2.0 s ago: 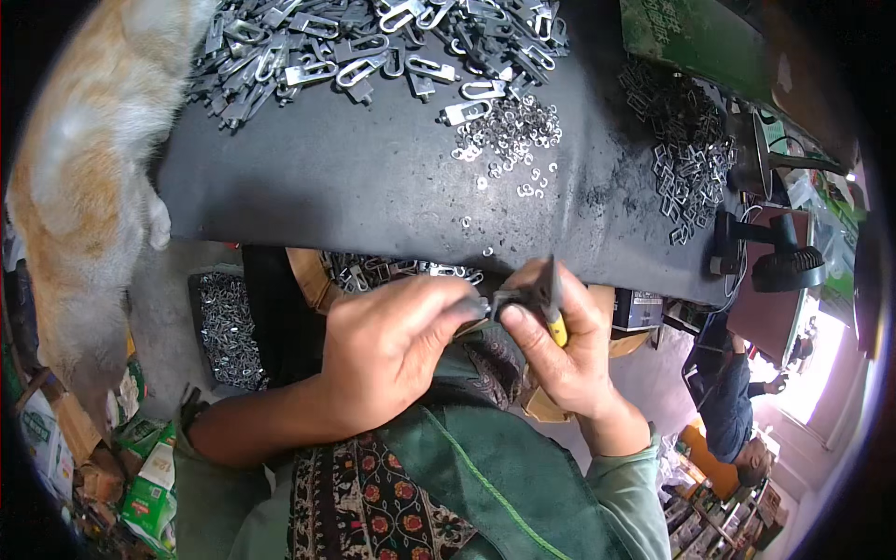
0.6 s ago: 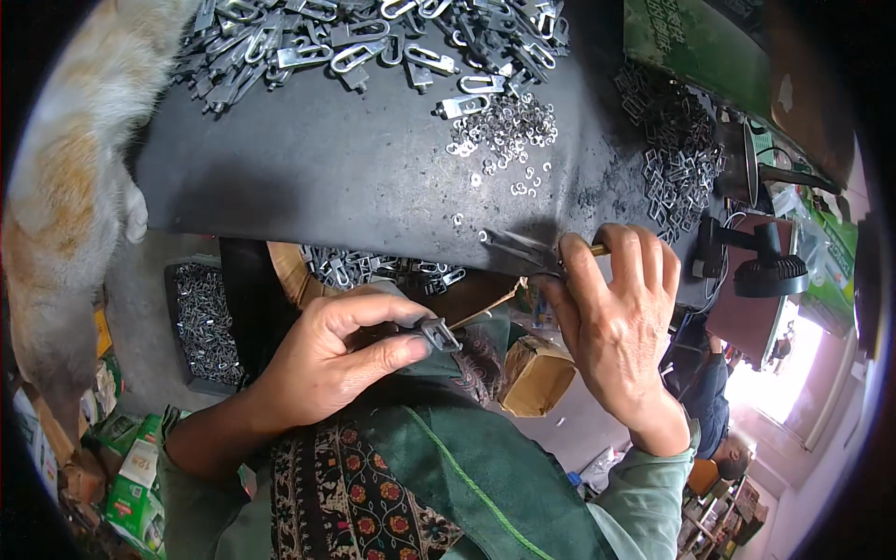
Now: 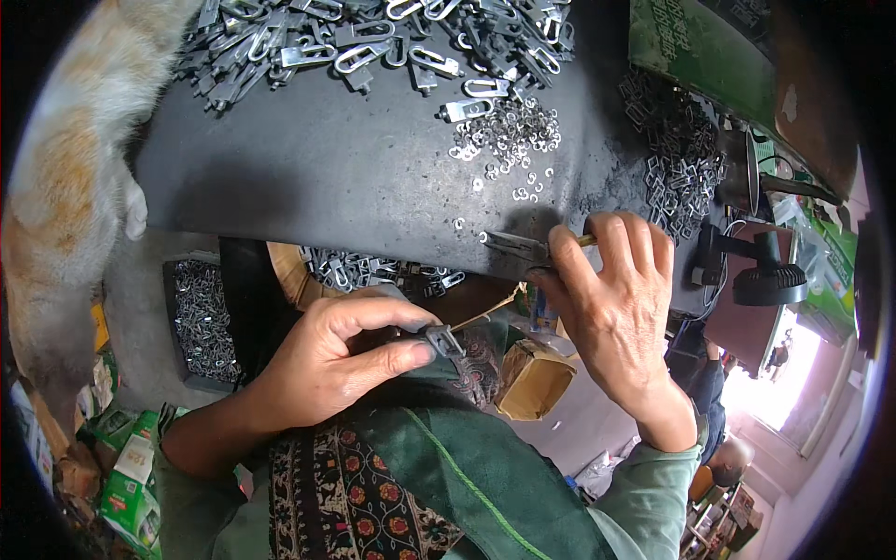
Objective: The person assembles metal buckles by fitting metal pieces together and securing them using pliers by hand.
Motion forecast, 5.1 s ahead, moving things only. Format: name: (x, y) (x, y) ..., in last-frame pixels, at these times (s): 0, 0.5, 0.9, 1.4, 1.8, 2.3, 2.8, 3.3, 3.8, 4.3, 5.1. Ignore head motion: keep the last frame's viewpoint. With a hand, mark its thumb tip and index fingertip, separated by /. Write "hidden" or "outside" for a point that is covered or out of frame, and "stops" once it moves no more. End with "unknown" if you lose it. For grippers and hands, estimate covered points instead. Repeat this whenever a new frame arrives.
yellow-handled needle-nose pliers: (540, 253) (531, 307) (526, 299) (512, 310) (608, 241) (653, 189) (647, 189) (572, 261) (525, 268) (521, 237) (545, 226)
slotted metal buckle plate: (417, 337) (422, 316) (431, 302) hidden hidden hidden hidden hidden hidden hidden hidden
rectangular metal buckle loop: (445, 343) (449, 324) (459, 310) hidden hidden hidden hidden hidden hidden hidden hidden
small metal C-clip: (484, 238) (461, 314) (460, 307) hidden hidden hidden hidden hidden hidden hidden hidden
slotted metal buckle plate: hidden hidden hidden hidden hidden (204, 124) (368, 248) (481, 290) (465, 304) (405, 325) (401, 296)
rectangular metal buckle loop: hidden hidden hidden hidden hidden hidden hidden (518, 269) (493, 293) (439, 328) (437, 304)
small metal C-clip: (459, 224) (459, 224) (459, 224) (459, 224) (459, 224) (459, 224) (459, 224) (459, 224) (459, 224) (459, 224) (475, 211)
left hand: (426, 353)/(431, 332) (428, 331)/(443, 315) (438, 317)/(448, 301) (407, 179)/(382, 93) (318, 68)/(316, 33) (182, 132)/(217, 82) (391, 274)/(388, 253) (473, 295)/(479, 284) (448, 311)/(457, 285) (412, 335)/(434, 313) (417, 319)/(422, 296)
right hand: (554, 281)/(566, 240) (549, 319)/(562, 268) (538, 321)/(553, 264) (526, 336)/(539, 288) (625, 255)/(644, 249) (653, 203)/(666, 215) (644, 205)/(661, 215) (520, 280)/(528, 277) (487, 301)/(490, 300) (526, 267)/(549, 238) (553, 248)/(581, 228)

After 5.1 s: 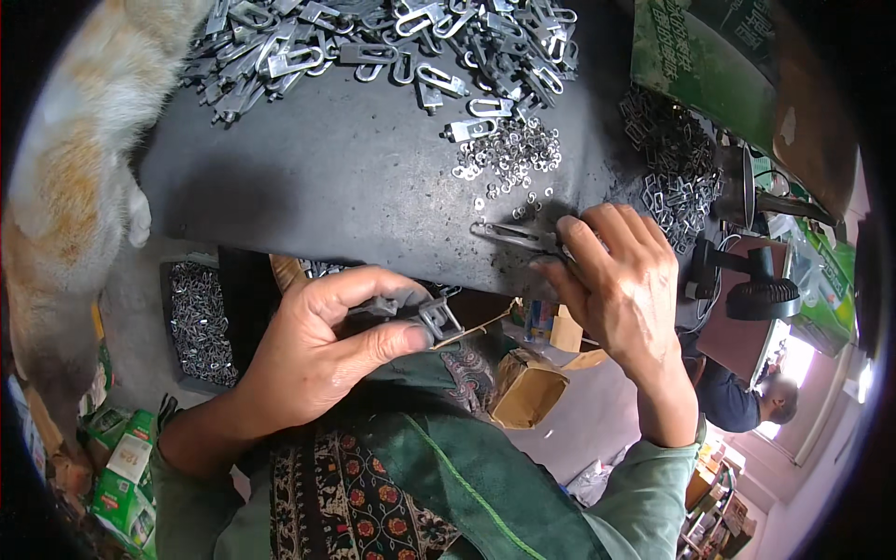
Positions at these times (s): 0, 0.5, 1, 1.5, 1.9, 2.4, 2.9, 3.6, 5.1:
yellow-handled needle-nose pliers: (543, 244) (531, 302) (523, 304) (526, 330) (858, 262) hidden hidden (801, 472) (636, 232)
green cardboard box with brown flap: (736, 81) (736, 81) (736, 81) (736, 81) (771, 62) (777, 63) hidden (807, 395) (807, 380)
slotted metal buckle plate: (403, 311) (421, 308) (427, 311) (425, 320) (354, 292) (362, 268) (370, 268) (367, 262) (415, 332)
rectangular metal buckle loop: (438, 319) (453, 317) (461, 323) (458, 341) hidden hidden hidden hidden hidden
small metal C-clip: (476, 228) (464, 314) (465, 320) hidden hidden hidden hidden hidden hidden
left hand: (419, 334)/(423, 311) (443, 331)/(452, 312) (451, 330)/(464, 314) (441, 345)/(452, 322) (358, 294)/(377, 278) (357, 277)/(379, 261) (364, 277)/(384, 260) (367, 273)/(380, 254) (411, 345)/(431, 323)
right hand: (550, 265)/(578, 246) (529, 325)/(547, 270) (526, 325)/(539, 270) (532, 348)/(551, 307) (839, 244)/(854, 238) unknown

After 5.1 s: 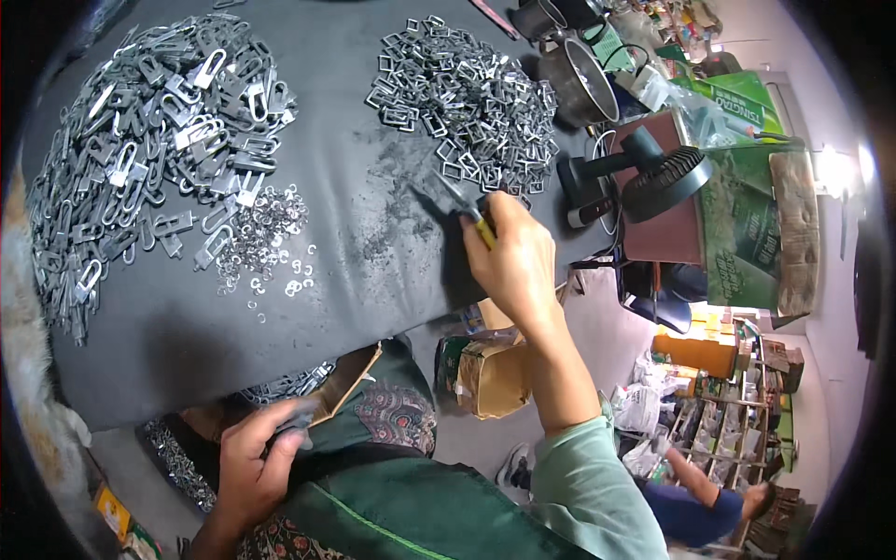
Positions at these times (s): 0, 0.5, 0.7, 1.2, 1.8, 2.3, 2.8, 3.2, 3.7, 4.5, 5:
yellow-handled needle-nose pliers: (470, 210) (345, 354) (299, 422) (303, 449) (317, 422) (303, 261) (300, 263) (321, 345) (299, 362) (296, 290) (249, 311)
slotted metal buckle plate: (294, 421) (265, 427) (268, 425) (269, 455) (286, 441) (294, 445) (277, 432) (252, 399) (243, 401) (198, 364) (192, 403)
rectangular metal buckle loop: hidden hidden hidden hidden hidden (319, 450) (301, 431) (272, 394) (263, 398) (207, 347) (208, 393)
small metal C-clip: hidden hidden hidden hidden (263, 301) (263, 301) (259, 303) (278, 386) (263, 401) hidden hidden
left hand: (295, 434)/(305, 407) (268, 427)/(277, 417) (270, 427)/(279, 416) (269, 457)/(276, 441) (294, 446)/(295, 420) (306, 450)/(313, 436) (292, 445)/(287, 424) (262, 418)/(271, 395) (249, 413)/(260, 391) (212, 374)/(187, 342) (206, 411)/(192, 394)
right hand: (470, 221)/(495, 224) (360, 368)/(374, 344) (303, 432)/(310, 414) (307, 453)/(295, 439) (316, 435)/(329, 406) (336, 246)/(305, 220) (333, 251)/(305, 230) (340, 357)/(314, 316) (314, 384)/(295, 335) (332, 304)/(301, 270) (278, 320)/(256, 297)

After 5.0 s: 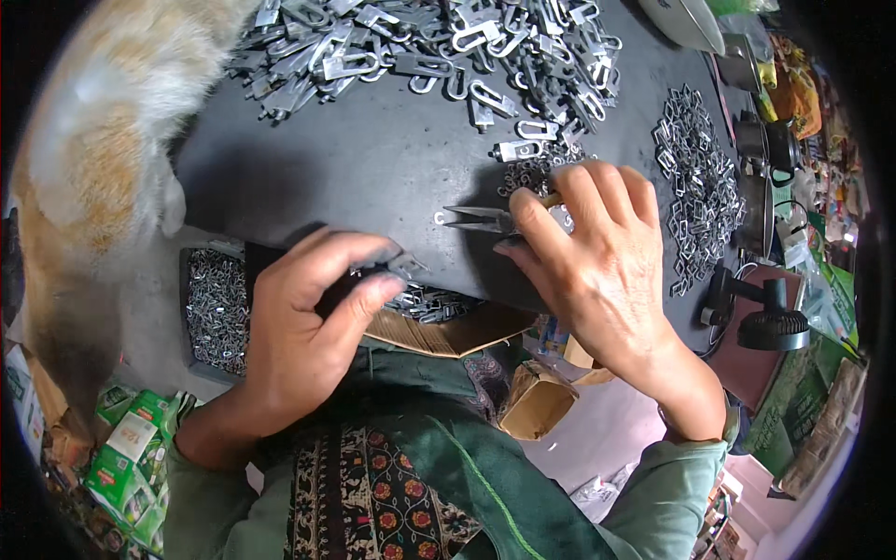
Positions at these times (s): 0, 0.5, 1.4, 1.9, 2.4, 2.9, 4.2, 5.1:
yellow-handled needle-nose pliers: (505, 221) (506, 267) (516, 309) (523, 336) (678, 169) (639, 264) (569, 309) (560, 294)
slotted metal buckle plate: (375, 266) (379, 299) (417, 315) hidden hidden hidden hidden hidden
rectangular metal buckle loop: (407, 267) (411, 301) (449, 328) hidden hidden hidden hidden hidden
small metal C-clip: (440, 217) (438, 271) (450, 321) hidden hidden hidden hidden hidden
slotted metal buckle plate: hidden hidden hidden hidden outside (460, 249) (498, 335) (440, 315)
rectangular metal buckle loop: hidden hidden hidden hidden hidden (599, 261) (526, 332) (475, 322)
left hand: (391, 284)/(381, 257) (388, 311)/(383, 278) (434, 341)/(442, 320) (482, 35)/outside outside (467, 256)/(485, 231) (495, 336)/(495, 313) (455, 334)/(465, 319)
right hand: (522, 247)/(535, 216) (529, 280)/(543, 240) (518, 326)/(543, 268) (535, 354)/(549, 327) (675, 180)/(687, 186) (607, 269)/(619, 271) (523, 339)/(527, 336) (571, 308)/(595, 271)

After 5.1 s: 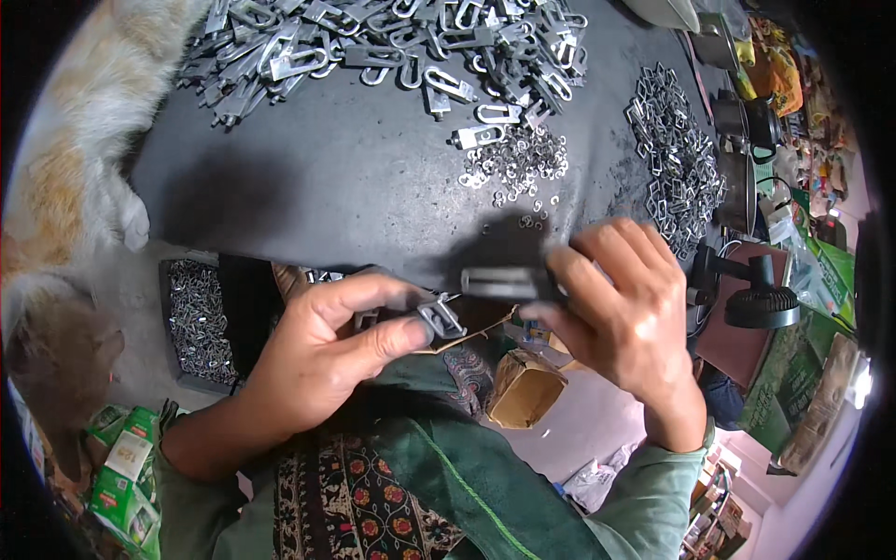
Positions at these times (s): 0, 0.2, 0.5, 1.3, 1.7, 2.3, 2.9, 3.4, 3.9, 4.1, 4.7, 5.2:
yellow-handled needle-nose pliers: (532, 283) (529, 310) (538, 315) (664, 213) (658, 206) (610, 277) (521, 321) (542, 244) (532, 309) (527, 311) (520, 361) (623, 275)
slotted metal buckle plate: (406, 314) (413, 316) (435, 319) hidden hidden hidden hidden hidden hidden hidden hidden hidden
rectangular metal buckle loop: (442, 318) (447, 318) (470, 324) hidden hidden hidden hidden hidden hidden hidden hidden hidden
small metal C-clip: (466, 281) (461, 318) (477, 323) hidden hidden hidden hidden hidden hidden hidden hidden hidden
slotted metal buckle plate: hidden hidden hidden (374, 316) (410, 335) (467, 331) (465, 342) (430, 365) (419, 323) (424, 322) hidden hidden
rectangular metal buckle loop: hidden hidden hidden hidden hidden (582, 270) (491, 336) (460, 373) (450, 327) (453, 327) (469, 362) hidden
small metal C-clip: hidden hidden hidden (485, 228) (485, 228) (485, 228) (485, 228) (486, 227) (467, 315) (461, 322) hidden hidden
left hand: (422, 332)/(433, 315) (431, 328)/(437, 315) (449, 334)/(458, 319) (384, 324)/(394, 299) (415, 344)/(421, 333) (463, 340)/(470, 324) (459, 345)/(472, 316) (442, 373)/(455, 349) (429, 341)/(436, 328) (431, 340)/(437, 327) (419, 351)/(414, 302) (341, 79)/(334, 66)
right hand: (544, 297)/(567, 257) (540, 332)/(559, 284) (541, 335)/(559, 285) (659, 221)/(671, 222) (655, 215)/(669, 212) (580, 281)/(595, 283) (484, 349)/(487, 342) (546, 272)/(566, 234) (541, 329)/(560, 277) (529, 343)/(556, 281) (517, 379)/(538, 342) (610, 274)/(630, 268)

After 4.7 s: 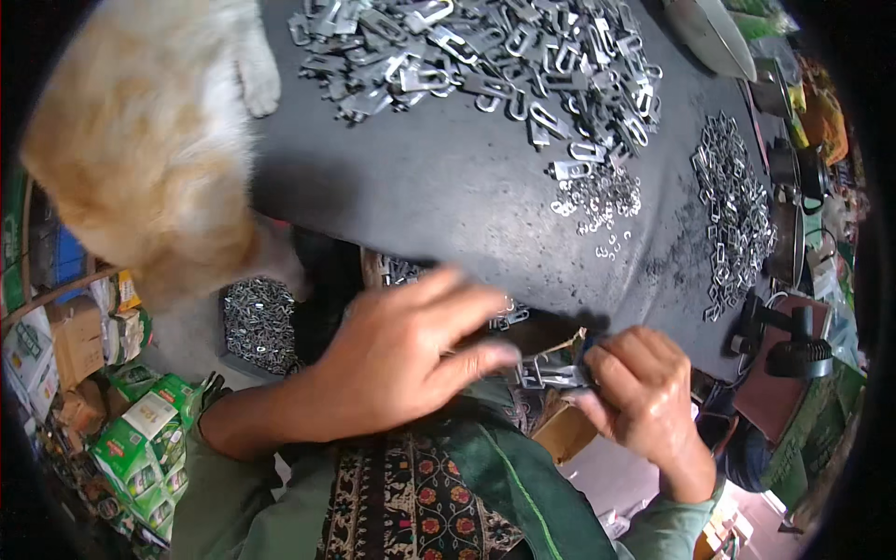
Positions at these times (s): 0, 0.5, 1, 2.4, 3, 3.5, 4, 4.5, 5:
yellow-handled needle-nose pliers: (577, 377) (676, 312) (740, 251) (707, 261) (710, 273) (716, 266) (690, 275) stops
slotted metal buckle plate: hidden hidden hidden (512, 152) (611, 303) (619, 355) (609, 356) (603, 351) (603, 332)
left hand: (492, 351)/(494, 307) (448, 101)/(443, 88) (464, 94)/(449, 81) (554, 165)/(554, 155) (617, 282)/(630, 307) (632, 354)/(633, 371) (617, 350)/(615, 366) (618, 388)/(620, 376) (609, 352)/(621, 341)
right hand: (571, 393)/(596, 360) (665, 310)/(684, 306) (737, 244)/(757, 231) (694, 266)/(713, 251) (700, 274)/(716, 259) (714, 268)/(728, 257) (689, 281)/(698, 278) stops

